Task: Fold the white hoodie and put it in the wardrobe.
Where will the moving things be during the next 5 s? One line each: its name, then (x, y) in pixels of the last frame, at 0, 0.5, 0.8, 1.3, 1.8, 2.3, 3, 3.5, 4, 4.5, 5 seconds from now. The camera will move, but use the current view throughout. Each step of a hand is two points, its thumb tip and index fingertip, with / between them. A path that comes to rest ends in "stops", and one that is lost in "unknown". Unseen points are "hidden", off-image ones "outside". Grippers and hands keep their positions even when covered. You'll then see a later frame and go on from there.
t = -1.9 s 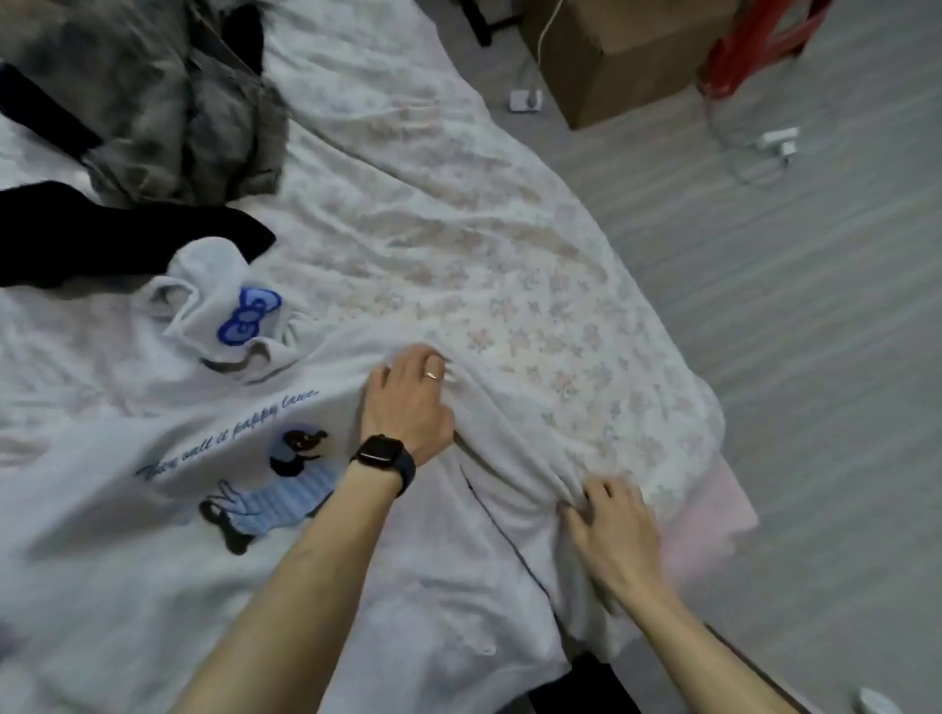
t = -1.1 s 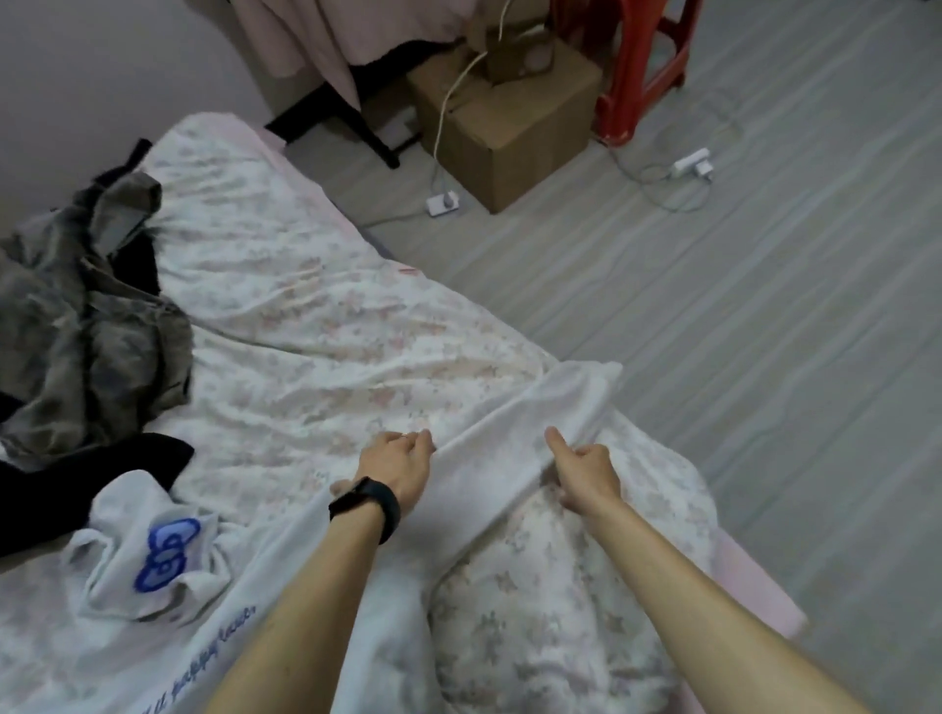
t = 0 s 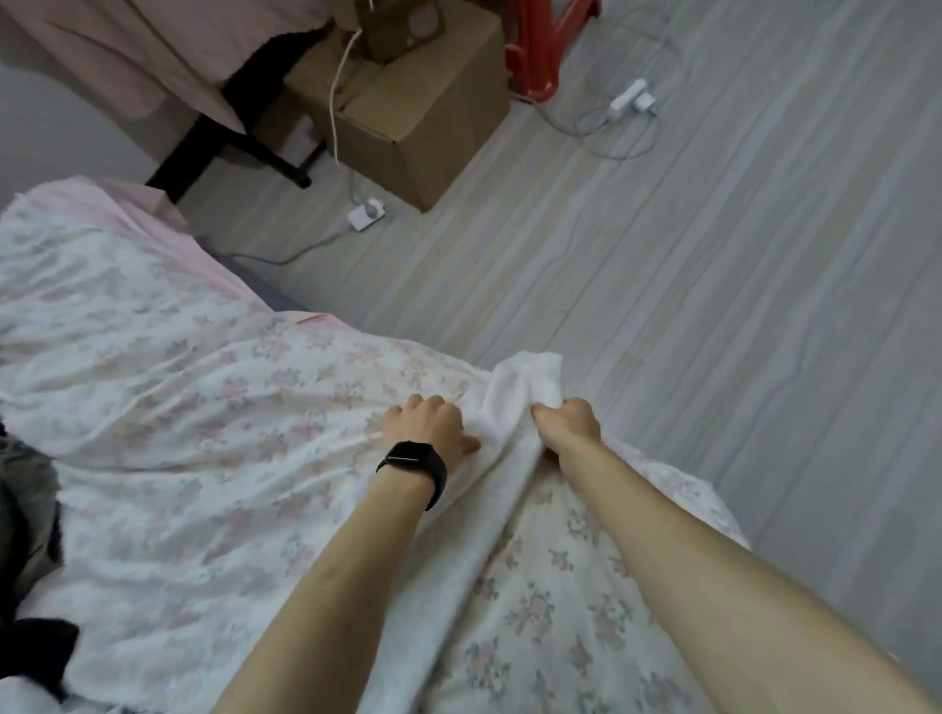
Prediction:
white hoodie: (434, 574) (407, 573) outside outside outside outside outside outside outside outside outside
left hand: (473, 429)/(449, 428) (426, 374)/(419, 381) (391, 472)/(373, 456) (230, 623)/(234, 620) outside outside outside outside outside outside outside
right hand: (540, 402)/(551, 413) (544, 386)/(562, 391) (468, 502)/(499, 495) (439, 659)/(453, 668) outside outside outside outside outside outside outside

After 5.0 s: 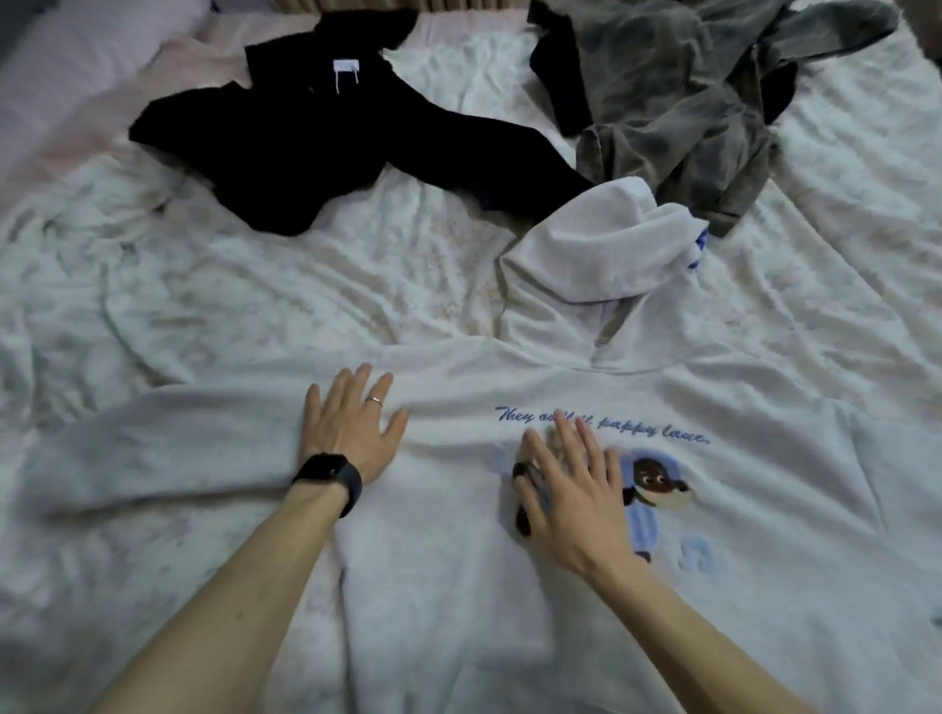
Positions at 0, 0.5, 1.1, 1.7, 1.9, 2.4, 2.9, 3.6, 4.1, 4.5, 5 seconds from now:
white hoodie: (567, 537) (527, 501) (354, 417) (368, 591) (564, 615) (622, 586) (560, 547) (529, 519) (524, 540) (549, 541) (571, 558)
left hand: (404, 406)/(384, 372) (153, 405)/(146, 386) (30, 478)/(35, 506) (233, 446)/(236, 438) (528, 521)/(534, 486) (429, 538)/(416, 471) (398, 508)/(414, 480) (355, 474)/(338, 464) (372, 467)/(370, 432) (429, 502)/(437, 447) (516, 503)/(520, 448)
right hand: (521, 482)/(529, 439) (283, 401)/(293, 364) (146, 397)/(168, 401) (229, 367)/(254, 391) (576, 476)/(562, 474) (742, 605)/(777, 543) (408, 381)/(437, 354) (413, 341)/(435, 356) (514, 419)/(536, 408) (608, 445)/(620, 459) (620, 623)/(645, 552)

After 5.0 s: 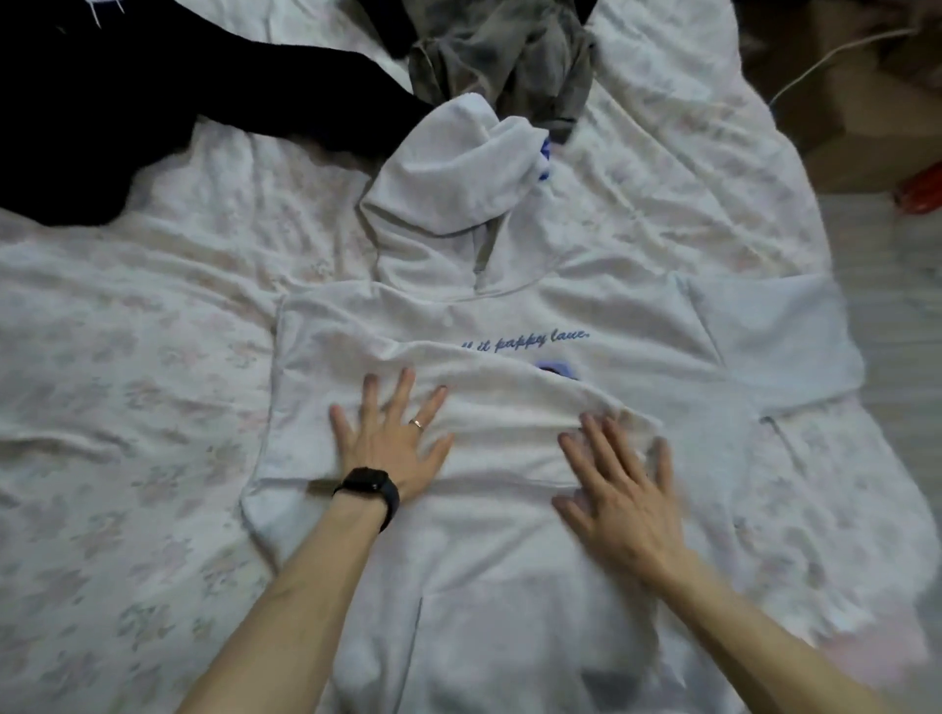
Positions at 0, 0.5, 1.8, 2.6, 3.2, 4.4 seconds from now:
white hoodie: (508, 464) (540, 470) (721, 431) (520, 490) (573, 441) (529, 463)
left hand: (448, 432)/(439, 382) (604, 442)/(584, 388) (766, 336)/(717, 306) (426, 524)/(409, 473) (680, 283)/(647, 297) (453, 501)/(432, 456)
right hand: (559, 503)/(567, 439) (720, 433)/(718, 417) (766, 394)/(717, 370) (643, 483)/(655, 483) (723, 412)/(693, 423) (583, 421)/(592, 361)

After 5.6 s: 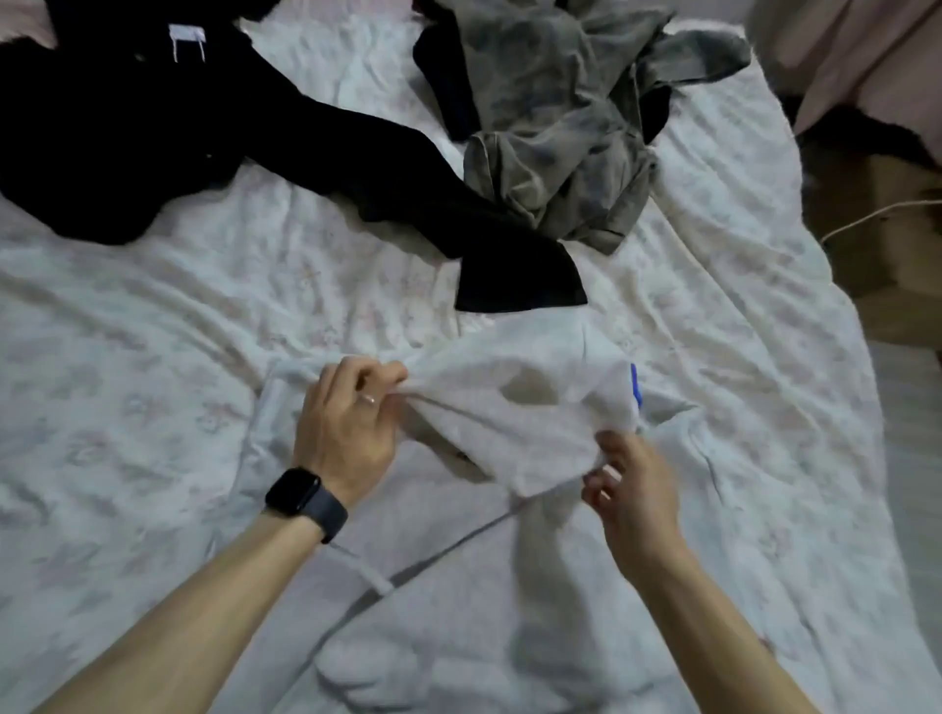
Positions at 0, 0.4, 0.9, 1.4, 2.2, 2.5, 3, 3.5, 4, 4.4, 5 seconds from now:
white hoodie: (478, 567) (486, 651) (475, 655) (481, 639) (483, 625) (477, 617) (484, 627) (485, 663) outside outside outside
left hand: (390, 400)/(398, 380) (384, 518)/(371, 503) (343, 470)/(337, 463) (484, 546)/(464, 466) (399, 362)/(379, 401) (402, 354)/(383, 365) (467, 528)/(459, 466) outside outside outside outside
right hand: (595, 459)/(599, 461) (623, 545)/(637, 544) (576, 531)/(603, 556) (476, 532)/(503, 461) (591, 390)/(595, 412) (592, 400)/(601, 411) (518, 529)/(526, 479) outside outside outside outside

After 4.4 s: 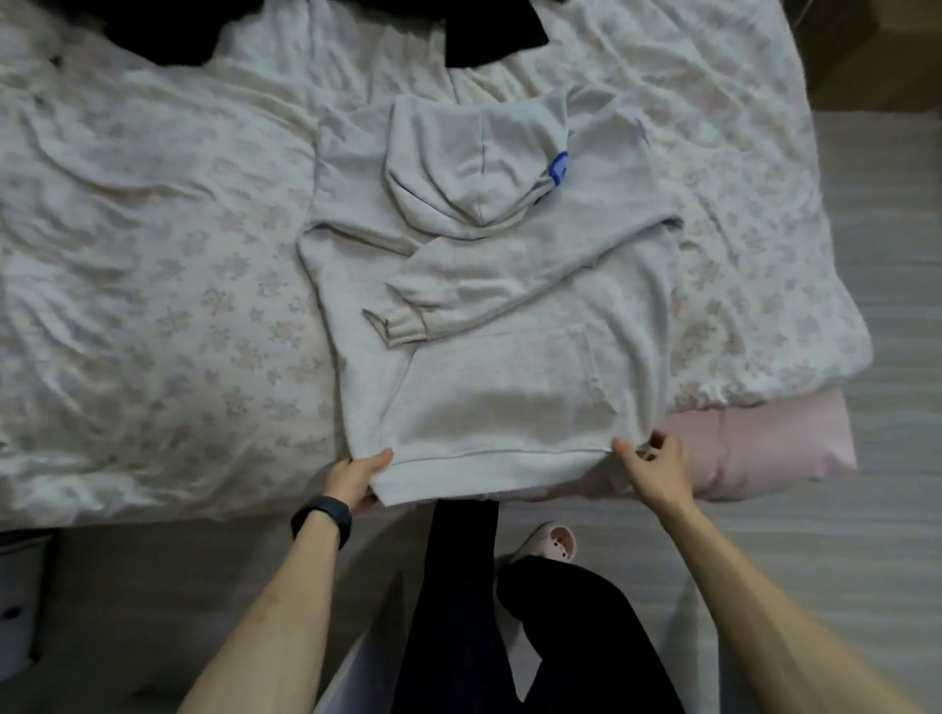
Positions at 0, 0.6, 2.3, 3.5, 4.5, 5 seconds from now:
white hoodie: (493, 294) (493, 301) (489, 235) (491, 240) (498, 218) (490, 245)
left hand: (393, 456)/(388, 462) (377, 460)/(367, 469) (284, 191)/(271, 189) (347, 169)/(338, 177) (334, 302)/(303, 329) (260, 321)/(278, 341)
right hand: (613, 438)/(651, 447) (653, 451)/(653, 466) (702, 140)/(697, 152) (576, 166)/(580, 156) (667, 251)/(705, 290) (714, 287)/(702, 314)

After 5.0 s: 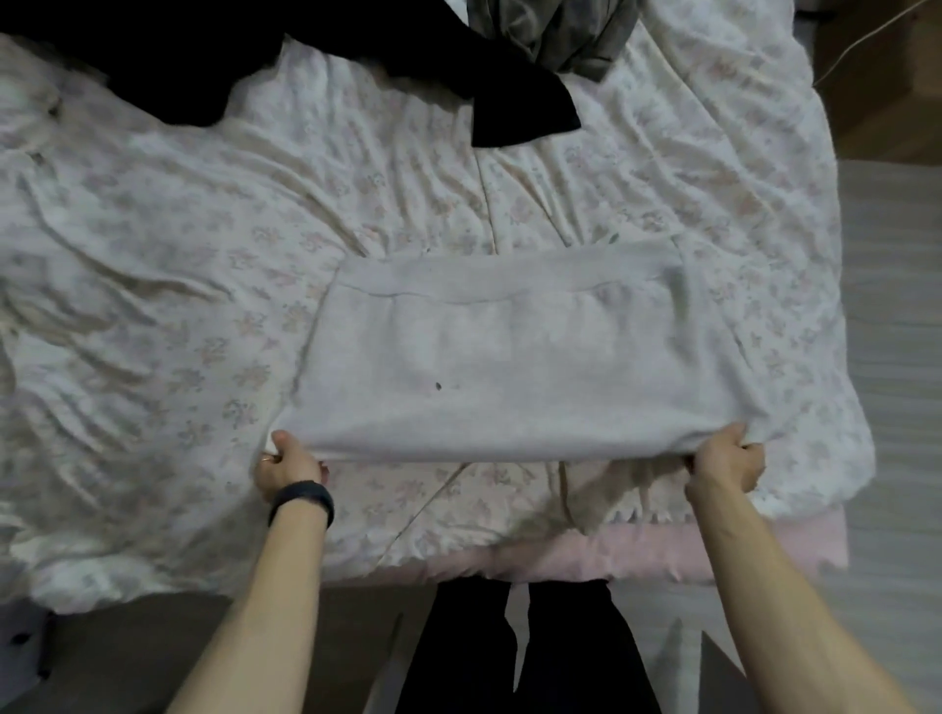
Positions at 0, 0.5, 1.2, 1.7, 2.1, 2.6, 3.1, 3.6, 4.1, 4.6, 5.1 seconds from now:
white hoodie: (515, 361) (520, 364) (492, 367) (499, 366) (548, 358) (473, 356) (412, 382) (406, 375) stops
left hand: (279, 434)/(296, 445) (457, 428)/(433, 382) (548, 450)/(539, 402) (696, 426)/(703, 387) (707, 399)/(688, 378) (476, 377)/(474, 371) (327, 434)/(327, 446) (377, 329)/(352, 339) (322, 303)/(320, 315) (372, 343)/(360, 306) (405, 311)/(395, 272)
right hand: (738, 426)/(722, 442) (534, 429)/(557, 394) (637, 349)/(668, 312) (684, 311)/(699, 313) (698, 314)/(705, 346) (548, 260)/(561, 256) (346, 319)/(363, 311) (464, 320)/(474, 309) (437, 345)/(450, 307) (434, 312)/(451, 272) (419, 314)/(436, 278)

